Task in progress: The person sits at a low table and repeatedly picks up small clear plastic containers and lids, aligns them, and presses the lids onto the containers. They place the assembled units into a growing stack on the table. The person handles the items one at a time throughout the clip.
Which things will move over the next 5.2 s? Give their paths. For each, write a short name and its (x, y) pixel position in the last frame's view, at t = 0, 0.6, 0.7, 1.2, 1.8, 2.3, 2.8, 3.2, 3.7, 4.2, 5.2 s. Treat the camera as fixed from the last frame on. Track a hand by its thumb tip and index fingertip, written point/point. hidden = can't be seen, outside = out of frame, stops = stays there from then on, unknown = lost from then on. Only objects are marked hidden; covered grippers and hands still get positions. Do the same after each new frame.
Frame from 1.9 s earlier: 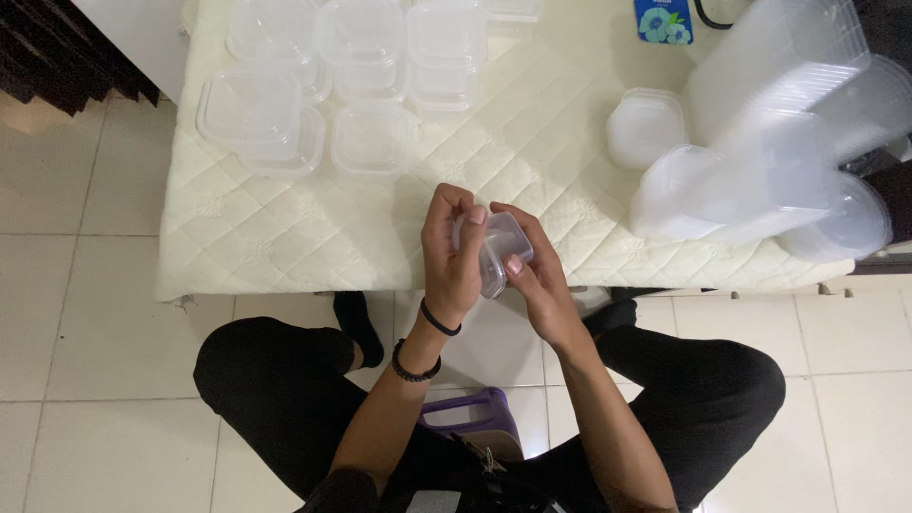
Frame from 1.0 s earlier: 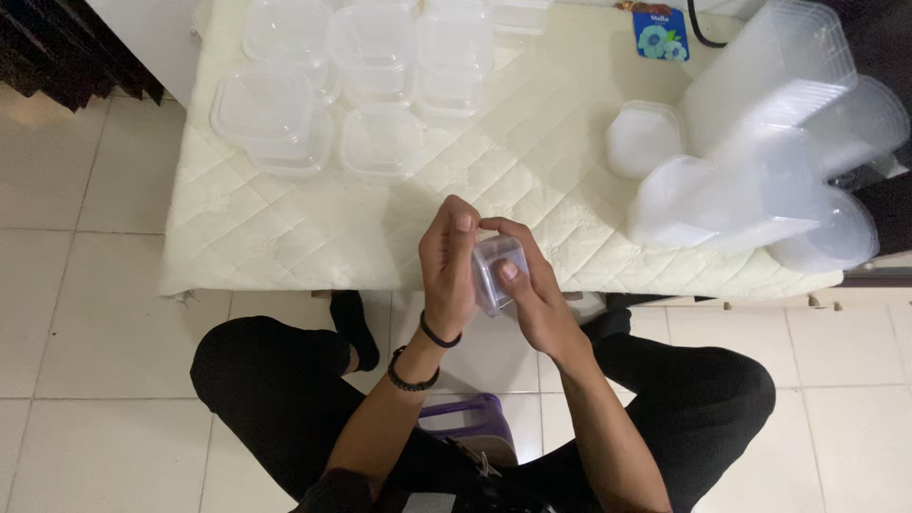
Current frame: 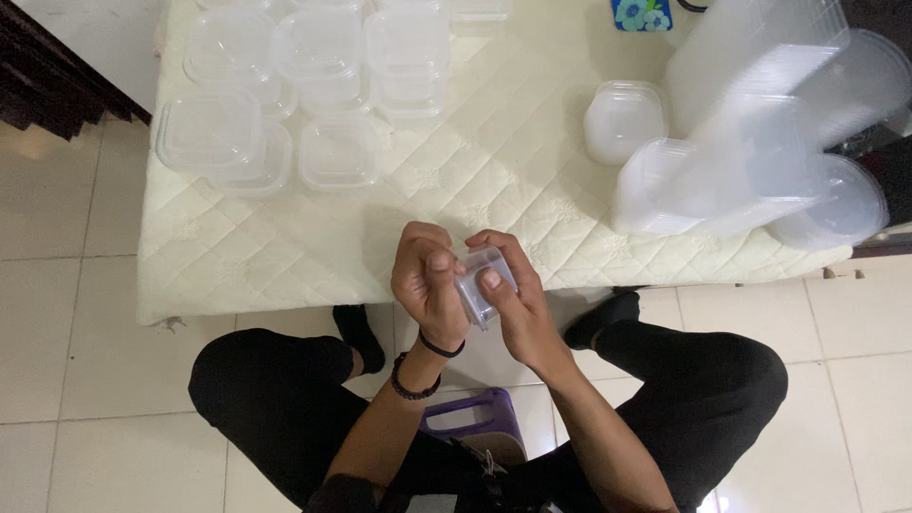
small clear plastic container: (486, 284) (489, 290) (489, 290) (496, 286) (532, 264) (536, 289) (725, 266) (721, 233) (742, 164) (673, 168) (663, 180)
small clear plastic lid: (463, 291) (468, 295) (469, 295) (454, 295) (444, 282) (454, 281) (504, 284) (512, 273) (516, 273) (515, 277) (523, 276)
left hand: (442, 252)/(451, 272) (453, 275)/(458, 284) (453, 272)/(460, 284) (411, 255)/(435, 286) (360, 250)/(403, 271) (365, 245)/(421, 259) (445, 219)/(474, 256) (466, 215)/(482, 248) (478, 212)/(489, 243) (481, 211)/(492, 245) (506, 218)/(499, 249)
right hand: (487, 273)/(470, 246) (494, 280)/(476, 253) (493, 279)/(477, 253) (504, 267)/(483, 250) (563, 270)/(550, 232) (567, 311)/(571, 229) (737, 287)/(773, 262) (729, 264)/(777, 242) (732, 204)/(805, 161) (668, 215)/(721, 161) (640, 232)/(666, 201)

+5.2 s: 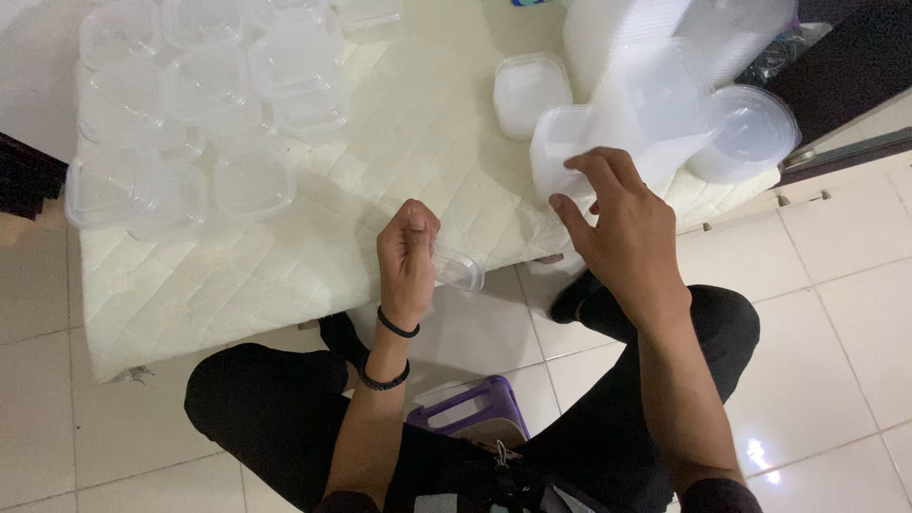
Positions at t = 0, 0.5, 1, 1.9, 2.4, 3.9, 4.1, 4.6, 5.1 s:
small clear plastic lid: (450, 266) (453, 260) (462, 232) (522, 70) (547, 69) (555, 89) (554, 89) (548, 85) (545, 73)
left hand: (417, 213)/(425, 245) (415, 209)/(422, 240) (484, 250)/(425, 189) (552, 115)/(500, 21) (562, 111)/(551, 30) (573, 134)/(567, 56) (572, 131)/(564, 56) (568, 118)/(559, 56) (576, 88)/(551, 32)
right hand: (551, 201)/(570, 166) (475, 290)/(492, 238) (476, 258)/(483, 262) (598, 248)/(603, 184) (622, 227)/(633, 168) (595, 117)/(604, 83) (590, 119)/(599, 85) (577, 145)/(584, 112) (578, 161)/(585, 128)

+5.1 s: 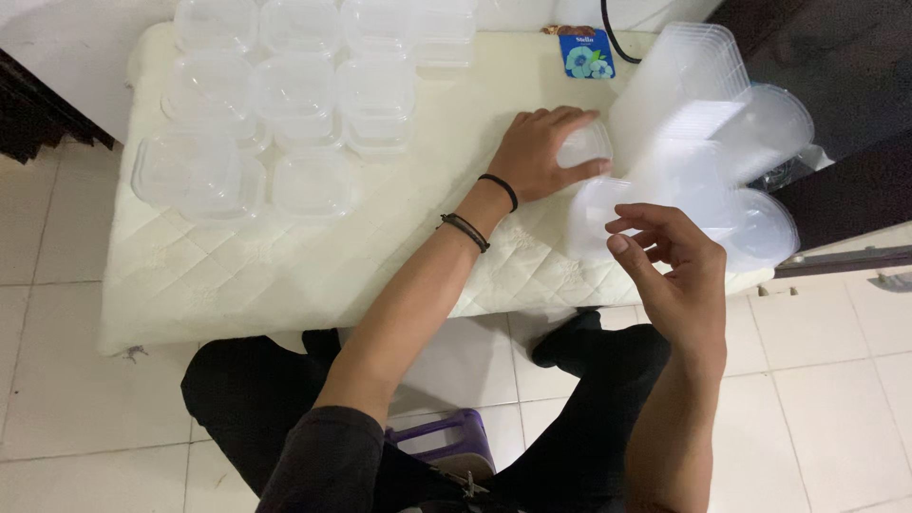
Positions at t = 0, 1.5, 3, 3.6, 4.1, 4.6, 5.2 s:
small clear plastic lid: (583, 147) (565, 159) (571, 148) stops
small clear plastic container: (312, 187) (312, 187) (312, 187) (314, 190) (474, 242) (502, 292) (504, 299)
small clear plastic lid: (311, 182) (311, 182) (311, 182) (310, 185) (469, 238) (489, 300) (492, 306)
left hand: (608, 167)/(594, 113) (564, 132)/(574, 110) (489, 98)/(497, 94) (339, 214)/(312, 181) (496, 276)/(470, 243) (457, 220)/(471, 252) (471, 223)/(460, 263)
right hand: (611, 236)/(621, 209) (578, 167)/(580, 164) (520, 203)/(527, 179) (467, 204)/(473, 189) (521, 243)/(481, 199) (525, 279)/(483, 254) (537, 280)/(494, 264)

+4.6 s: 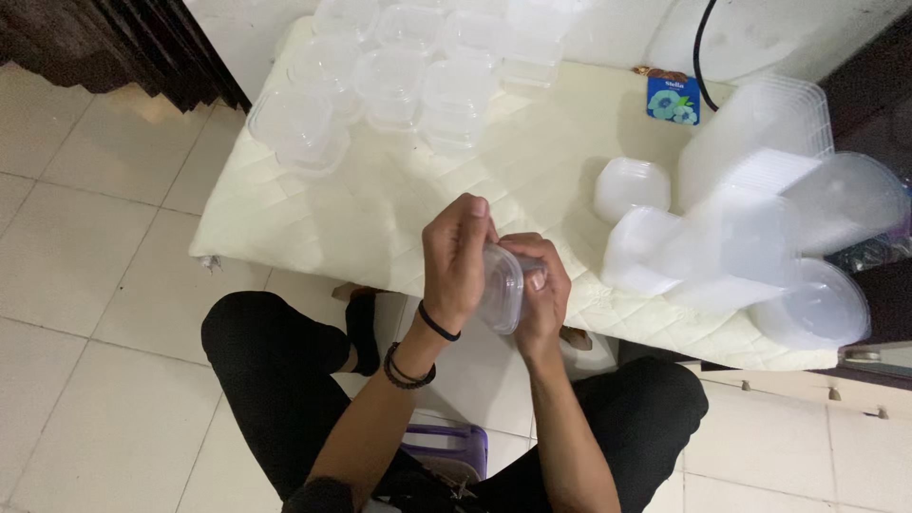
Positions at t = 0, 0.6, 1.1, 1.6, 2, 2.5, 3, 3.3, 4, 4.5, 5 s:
left hand: (480, 200)/(491, 238) (492, 205)/(478, 245) (530, 243)/(518, 260) (509, 215)/(504, 242) (476, 206)/(488, 228) (513, 248)/(500, 258) (520, 257)/(501, 262) (521, 244)/(511, 267) (510, 244)/(506, 273) (473, 219)/(478, 256) (500, 233)/(502, 263)
right hand: (534, 274)/(506, 249) (545, 278)/(513, 260) (549, 269)/(512, 264) (555, 252)/(512, 242) (526, 268)/(501, 234) (525, 255)/(493, 249) (534, 253)/(496, 253) (543, 257)/(502, 244) (537, 254)/(499, 252) (517, 265)/(499, 246) (525, 258)/(501, 248)

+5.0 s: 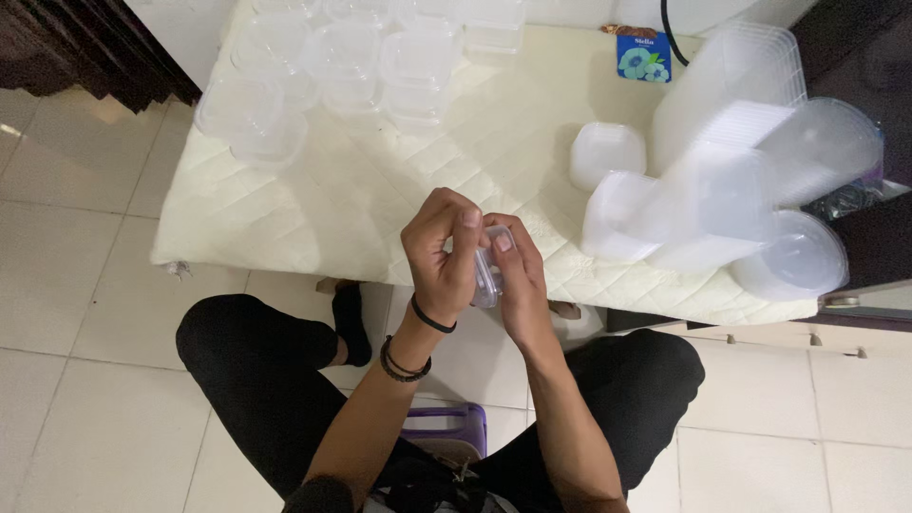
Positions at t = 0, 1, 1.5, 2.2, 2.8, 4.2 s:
left hand: (471, 210)/(477, 241) (477, 211)/(480, 235) (471, 227)/(468, 253) (457, 201)/(464, 245) (458, 210)/(467, 245) (462, 221)/(465, 259)
right hand: (500, 234)/(476, 226) (511, 244)/(480, 220) (504, 240)/(474, 222) (479, 248)/(466, 231) (486, 238)/(473, 236) (492, 249)/(468, 242)

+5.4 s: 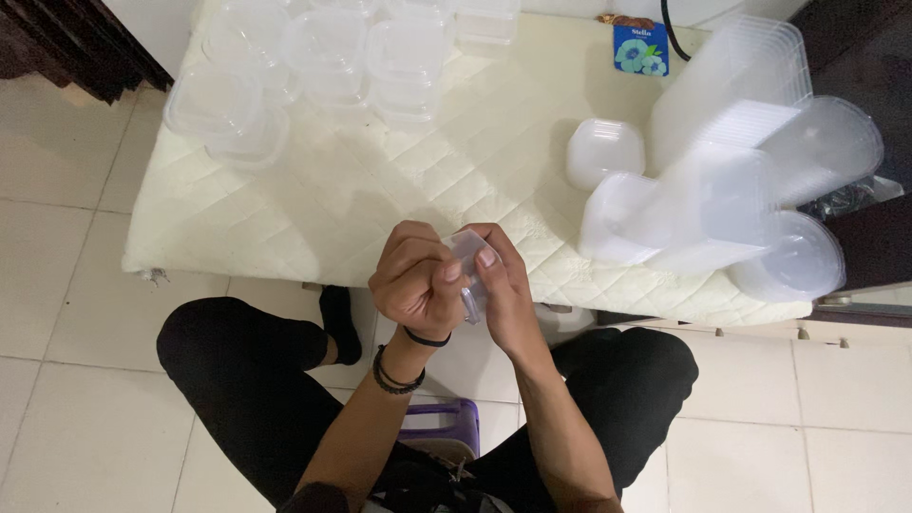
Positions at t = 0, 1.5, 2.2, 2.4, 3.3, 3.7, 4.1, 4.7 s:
small clear plastic container: (469, 272) (488, 281) (520, 287) (529, 285) (848, 295) (857, 233) (845, 242) (805, 249)
small clear plastic lid: (459, 281) (470, 236) (489, 243) (511, 215) (595, 178) (653, 205) (649, 213) (626, 159)
left hand: (459, 254)/(457, 276) (503, 267)/(473, 240) (489, 228)/(483, 221) (488, 226)/(486, 216) (557, 207)/(557, 192) (622, 223)/(625, 218) (631, 220)/(634, 220) (591, 154)/(606, 159)
right hand: (483, 249)/(458, 242) (508, 272)/(478, 214) (554, 290)/(509, 224) (560, 289)/(520, 227) (883, 349)/outside (875, 270)/outside (869, 279)/outside (835, 281)/(874, 213)

